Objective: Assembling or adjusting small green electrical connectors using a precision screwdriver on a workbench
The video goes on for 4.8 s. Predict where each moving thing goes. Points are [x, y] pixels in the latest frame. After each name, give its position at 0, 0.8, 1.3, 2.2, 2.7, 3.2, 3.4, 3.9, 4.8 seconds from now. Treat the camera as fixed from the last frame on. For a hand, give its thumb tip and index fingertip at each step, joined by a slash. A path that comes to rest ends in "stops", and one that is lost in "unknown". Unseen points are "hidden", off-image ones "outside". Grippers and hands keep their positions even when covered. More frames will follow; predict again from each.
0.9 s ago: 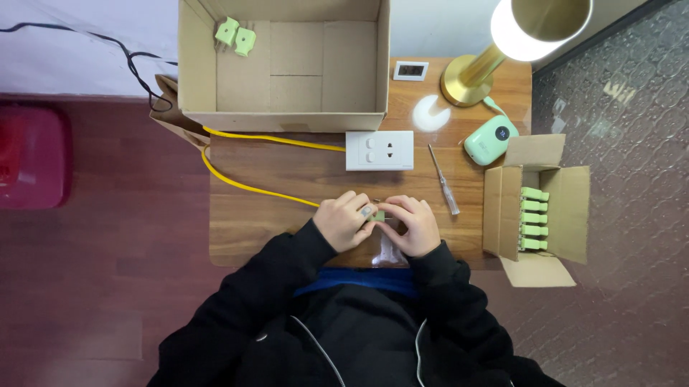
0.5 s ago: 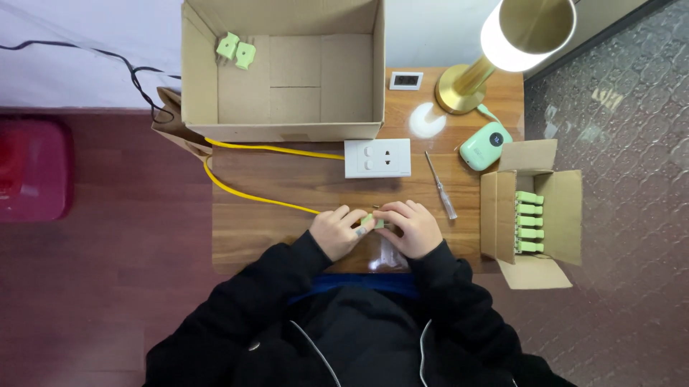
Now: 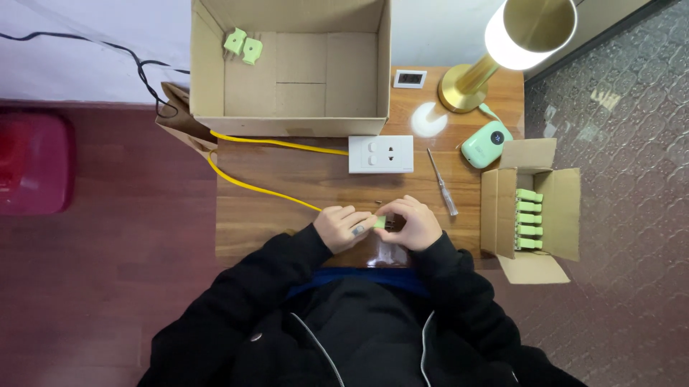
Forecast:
green two-pin plug: [378, 221] [372, 188] [372, 187] [375, 191] [372, 188] stops
clear-handled screwdriver: [442, 184] [442, 184] [442, 184] [442, 184] [443, 185] [410, 213] [404, 214] stops
left hand: [371, 227]/[373, 220] [372, 196]/[369, 190] [372, 198]/[368, 190] [373, 202]/[371, 192] [372, 198]/[370, 191] stops
right hand: [375, 230]/[379, 216] [383, 203]/[384, 201] [380, 205]/[389, 203] [389, 194]/[391, 194] [443, 197]/[455, 198] [414, 220]/[415, 216] [410, 222]/[411, 217] [407, 222]/[411, 214] [409, 212]/[404, 200]

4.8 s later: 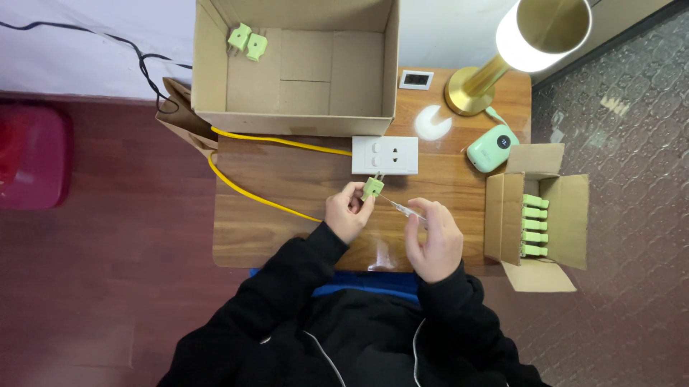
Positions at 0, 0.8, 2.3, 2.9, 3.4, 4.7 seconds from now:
clear-handled screwdriver: [406, 211] [406, 213] [403, 211] [404, 210] [403, 211] [420, 208]
right hand: [413, 214]/[408, 202] [413, 217]/[407, 205] [413, 212]/[404, 205] [407, 215]/[414, 219] [404, 215]/[418, 228] [431, 212]/[437, 214]

